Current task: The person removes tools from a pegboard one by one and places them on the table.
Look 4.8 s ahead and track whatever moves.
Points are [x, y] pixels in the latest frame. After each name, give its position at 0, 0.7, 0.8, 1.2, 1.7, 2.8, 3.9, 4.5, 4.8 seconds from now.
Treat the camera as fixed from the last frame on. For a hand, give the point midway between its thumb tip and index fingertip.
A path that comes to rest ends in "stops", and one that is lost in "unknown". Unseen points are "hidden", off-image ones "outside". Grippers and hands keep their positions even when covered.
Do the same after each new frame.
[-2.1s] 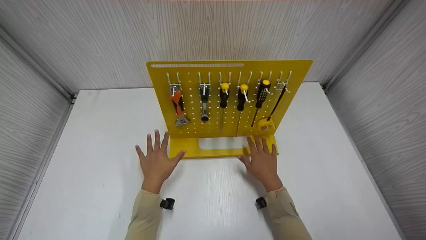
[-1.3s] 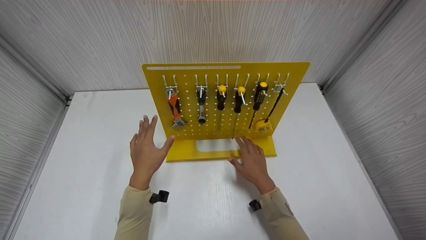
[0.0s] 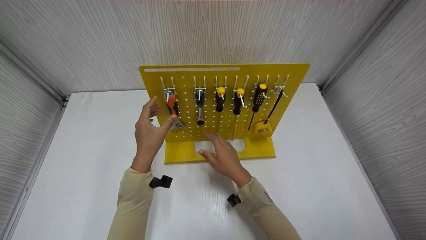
orange-handled adjustable wrench: [173, 111] [173, 111] [173, 111] [173, 110] [175, 112] [176, 115] [177, 118] [179, 121] [179, 123]
left hand: [165, 105] [168, 103] [168, 102] [169, 102] [170, 104] [170, 106] [171, 110] [172, 113] [172, 115]
right hand: [199, 139] [187, 133] [186, 133] [182, 130] [181, 128] [181, 127] [183, 133] [184, 136] [184, 139]

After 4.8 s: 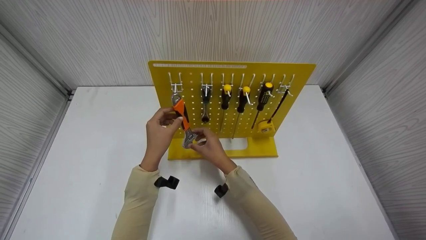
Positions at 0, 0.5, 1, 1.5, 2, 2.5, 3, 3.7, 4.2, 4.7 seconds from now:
orange-handled adjustable wrench: [184, 119] [181, 125] [181, 130] [186, 135] [189, 142] [192, 150] [193, 157] [193, 163] [193, 167] [193, 169]
left hand: [178, 110] [175, 117] [176, 122] [177, 127] [178, 133] [179, 141] [178, 150] [176, 160] [174, 162] [175, 167]
right hand: [188, 135] [183, 142] [183, 144] [191, 147] [200, 152] [205, 156] [210, 159] [211, 165] stops

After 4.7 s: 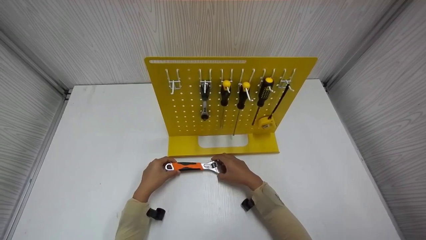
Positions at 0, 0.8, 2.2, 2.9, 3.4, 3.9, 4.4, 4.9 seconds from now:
left hand: [175, 165] [175, 166] [172, 164] [169, 143] [171, 133] [175, 117] [185, 107] [193, 106]
right hand: [212, 165] [213, 165] [214, 164] [226, 150] [229, 140] [227, 135] [217, 131] [211, 129]

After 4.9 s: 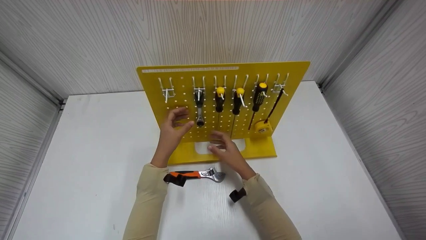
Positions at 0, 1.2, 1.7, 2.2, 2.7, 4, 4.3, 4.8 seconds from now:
dark-handled ratchet wrench: [200, 108] [199, 108] [200, 110] [200, 113] [202, 117] [201, 120] [202, 121] [207, 124]
left hand: [188, 113] [196, 109] [199, 111] [198, 114] [200, 117] [200, 121] [200, 121] [204, 122]
right hand: [207, 136] [200, 128] [200, 128] [200, 132] [203, 135] [204, 138] [204, 138] [208, 139]

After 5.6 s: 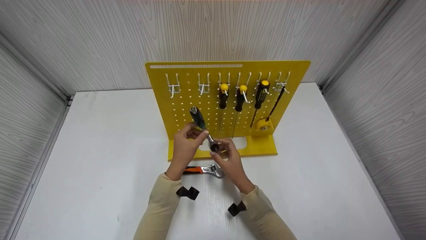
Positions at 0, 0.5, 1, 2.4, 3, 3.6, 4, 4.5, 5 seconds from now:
dark-handled ratchet wrench: [204, 129] [204, 137] [199, 144] [190, 173] [188, 180] stops
left hand: [204, 127] [203, 134] [193, 140] [176, 171] [175, 178] stops
right hand: [210, 143] [213, 146] [213, 149] [207, 173] [205, 178] stops

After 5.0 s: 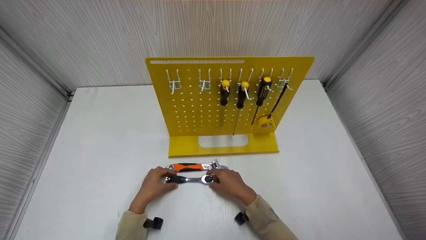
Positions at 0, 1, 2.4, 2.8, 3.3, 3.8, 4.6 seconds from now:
left hand: [174, 177] [172, 148] [209, 99] [217, 95] [221, 94] stops
right hand: [207, 176] [218, 163] [225, 122] [223, 121] [216, 125] [219, 122] [215, 128]

